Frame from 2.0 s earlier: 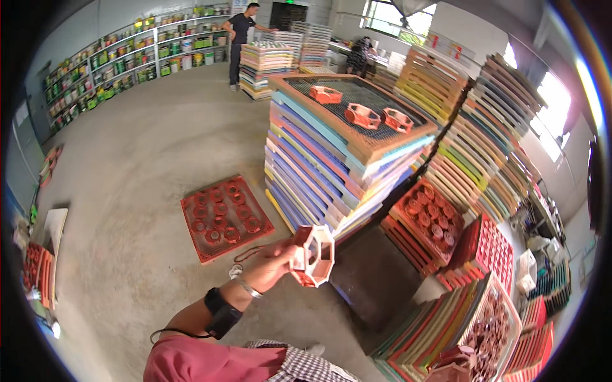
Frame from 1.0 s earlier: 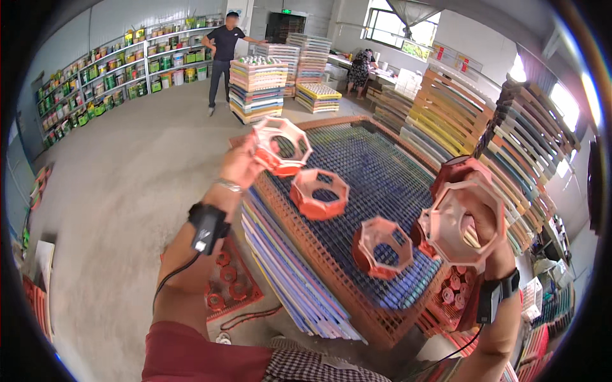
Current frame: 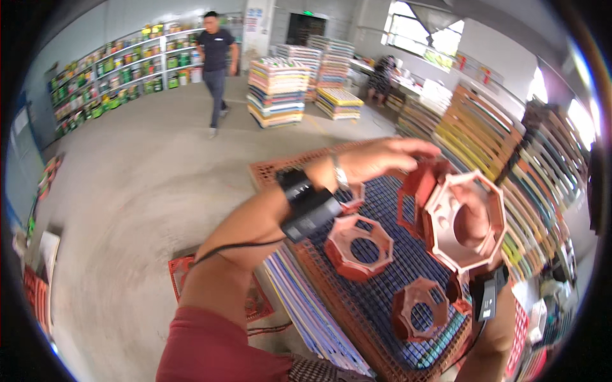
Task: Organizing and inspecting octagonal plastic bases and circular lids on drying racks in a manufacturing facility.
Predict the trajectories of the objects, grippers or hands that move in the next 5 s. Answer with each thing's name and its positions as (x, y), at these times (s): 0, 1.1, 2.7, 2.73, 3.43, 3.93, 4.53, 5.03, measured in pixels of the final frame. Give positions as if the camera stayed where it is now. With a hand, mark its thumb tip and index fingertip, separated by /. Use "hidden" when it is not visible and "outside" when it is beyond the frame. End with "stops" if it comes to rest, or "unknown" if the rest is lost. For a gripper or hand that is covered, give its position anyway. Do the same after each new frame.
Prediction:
red octagonal plastic base: (465, 222) (437, 237) hidden hidden hidden hidden hidden hidden
red octagonal plastic base: (421, 196) (395, 193) hidden hidden hidden hidden hidden hidden
left hand: (416, 167)/(437, 149) (388, 206)/(408, 195) unknown
right hand: (458, 183)/(439, 185) (453, 244)/(453, 238) unknown

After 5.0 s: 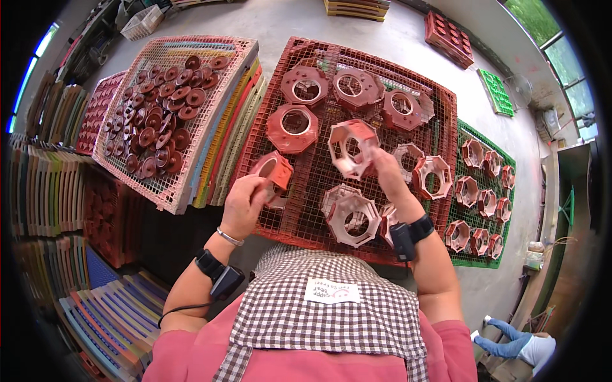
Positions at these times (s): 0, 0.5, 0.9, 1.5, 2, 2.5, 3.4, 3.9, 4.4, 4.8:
red octagonal plastic base: (272, 175) (281, 207) stops
red octagonal plastic base: (353, 148) (365, 159) stops
red octagonal plastic base: (292, 128) (292, 128) (295, 127) (303, 135) (298, 138) stops
red octagonal plastic base: (403, 109) (403, 109) (403, 102) (416, 129) (420, 120) (420, 120) (417, 127) (426, 109) stops
red octagonal plastic base: (354, 88) (354, 88) (354, 88) (354, 88) (355, 82) (371, 82) (368, 80) (368, 80) (368, 81) (373, 81)
red octagonal plastic base: (304, 86) (304, 86) (304, 86) (304, 86) (306, 87) (315, 72) (303, 72) (300, 71) (301, 72) (303, 78)
left hand: (265, 192)/(264, 184) (259, 189)/(265, 192) (290, 158)/(290, 135) (278, 118)/(295, 122) (285, 113)/(286, 97) (305, 83)/(304, 79) (284, 70)/(283, 75) (283, 76)/(284, 72) stops
right hand: (367, 152)/(359, 153) (396, 136)/(401, 123) (398, 118)/(404, 103) (434, 123)/(432, 124) (356, 104)/(355, 90) (393, 83)/(386, 84) (433, 122)/(432, 121) (441, 114)/(444, 113) (382, 84)/(386, 88) (390, 85)/(391, 89)

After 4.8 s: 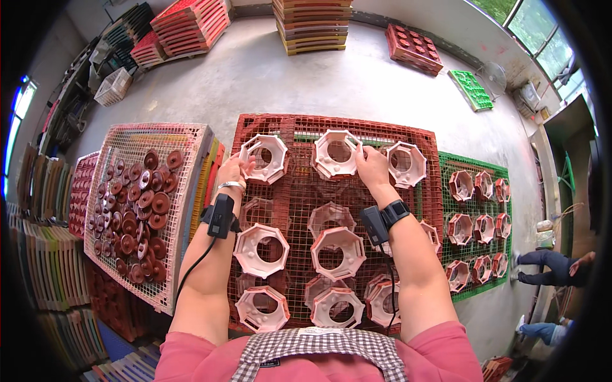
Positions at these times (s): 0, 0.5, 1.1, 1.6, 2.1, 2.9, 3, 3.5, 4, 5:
red octagonal plastic base: (384, 303) (384, 303) (384, 303) (384, 303) (394, 304) (383, 319) (383, 319) (383, 319) (383, 319) (397, 294)
red octagonal plastic base: (337, 309) (337, 309) (337, 309) (337, 309) (337, 309) (337, 309) (337, 309) (337, 309) (337, 309) (327, 297)
red octagonal plastic base: (425, 239) (425, 239) (419, 238) (413, 236) (410, 231) (410, 231) (410, 231) (410, 231) (410, 231) (404, 226)
red octagonal plastic base: (338, 253) (338, 253) (337, 249) (349, 225) (351, 223) (351, 224) (353, 221) (345, 222) (336, 232) (329, 224)
red octagonal plastic base: (261, 250) (261, 250) (261, 250) (261, 250) (268, 251) (263, 230) (264, 230) (261, 228) (261, 228) (255, 221)
left hand: (242, 162)/(241, 152) (256, 180)/(254, 168) (325, 228)/(328, 221) (334, 206)/(335, 199) (265, 216)/(258, 204) (247, 212)/(244, 207) (242, 217)/(237, 208) (244, 294)/(239, 283) (244, 294)/(245, 287) (210, 257)/(214, 269)
right hand: (358, 149)/(359, 151) (426, 209)/(432, 201) (427, 219)/(427, 219) (424, 251)/(428, 246) (411, 288)/(412, 283) (379, 233)/(384, 218) (372, 219)/(378, 203) (368, 215)/(364, 202) (355, 265)/(359, 252) (428, 266)/(424, 266)

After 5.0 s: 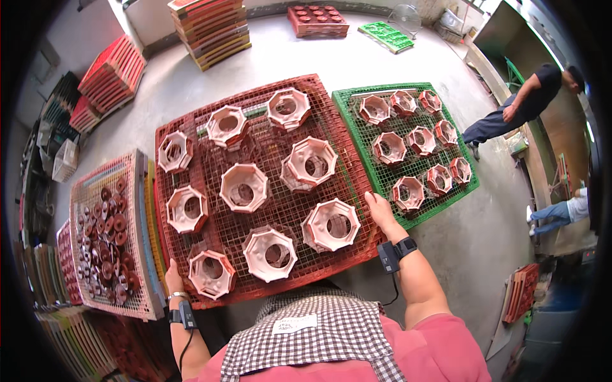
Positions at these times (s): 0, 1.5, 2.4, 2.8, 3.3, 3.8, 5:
red octagonal plastic base: (331, 225) (474, 170) (458, 172) (457, 171) (459, 165) (477, 153) hidden
red octagonal plastic base: (270, 254) (459, 180) (447, 180) (446, 180) (451, 177) (463, 167) hidden
red octagonal plastic base: (211, 273) (425, 195) (412, 198) (408, 198) (413, 193) (427, 175) hidden
red octagonal plastic base: (312, 161) (459, 128) (444, 132) (443, 129) (445, 126) (465, 114) hidden
red octagonal plastic base: (244, 187) (440, 132) (429, 136) (429, 135) (435, 136) (448, 126) hidden
red octagonal plastic base: (186, 209) (402, 138) (391, 146) (389, 144) (395, 143) (410, 127) hidden
red octagonal plastic base: (288, 108) (463, 91) (452, 93) (453, 96) (456, 103) (468, 92) hidden
red octagonal plastic base: (227, 126) (425, 87) (415, 94) (418, 95) (423, 99) (437, 87) hidden
red octagonal plastic base: (175, 152) (391, 89) (380, 99) (380, 100) (385, 102) (400, 87) hidden
dark red mesh drying tray: (253, 186) (431, 138) (417, 138) (415, 140) (420, 140) (435, 127) hidden
left hand: (170, 259)/(179, 271) (369, 190)/(372, 195) (365, 196)/(365, 204) (369, 203)/(363, 209) (382, 201)/(370, 205) (395, 180)/(387, 183) (305, 369)/(302, 367)
right hand: (365, 193)/(366, 196) (483, 154)/(478, 159) (470, 153)/(466, 160) (474, 156)/(468, 164) (477, 160)/(472, 166) (498, 154)/(498, 152) (265, 329)/(265, 328)

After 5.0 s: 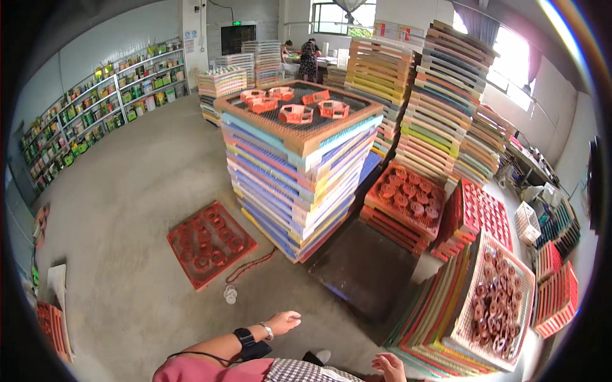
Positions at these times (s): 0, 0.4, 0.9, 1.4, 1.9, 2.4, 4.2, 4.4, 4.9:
left hand: (299, 323)/(299, 318) (293, 285)/(293, 285) (348, 232)/(348, 232) (352, 222)/(349, 222) (361, 198)/(353, 196) (361, 199)/(355, 198) (364, 205)/(359, 204) (362, 201)/(359, 201) (362, 190)/(361, 198)
right hand: (382, 358)/(377, 355) (389, 283)/(384, 285) (437, 233)/(432, 236) (434, 251)/(431, 253) (436, 250)/(430, 257) (428, 237)/(424, 239) (436, 248)/(431, 249) (436, 246)/(430, 249) (430, 246)/(425, 248)

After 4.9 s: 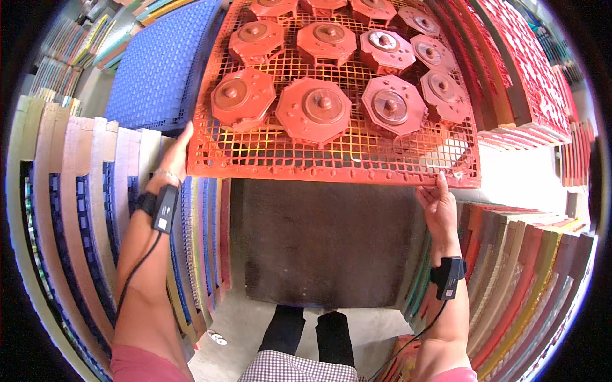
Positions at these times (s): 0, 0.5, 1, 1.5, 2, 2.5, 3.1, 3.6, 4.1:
red mesh tray of lidded octagonal pieces: (339, 69) (341, 72) (339, 70) (356, 70) (395, 173) (457, 325) hidden hidden outside
left hand: (191, 122)/(210, 126) (194, 97)/(185, 120) (194, 96)/(187, 119) (179, 100)/(199, 108) (142, 233)/(157, 245) (129, 327)/(153, 316) unknown
right hand: (445, 174)/(432, 177) (436, 179)/(425, 183) (465, 133)/(452, 140) (484, 152)/(473, 156) (504, 286)/(495, 282) (491, 348)/(488, 342) outside unknown

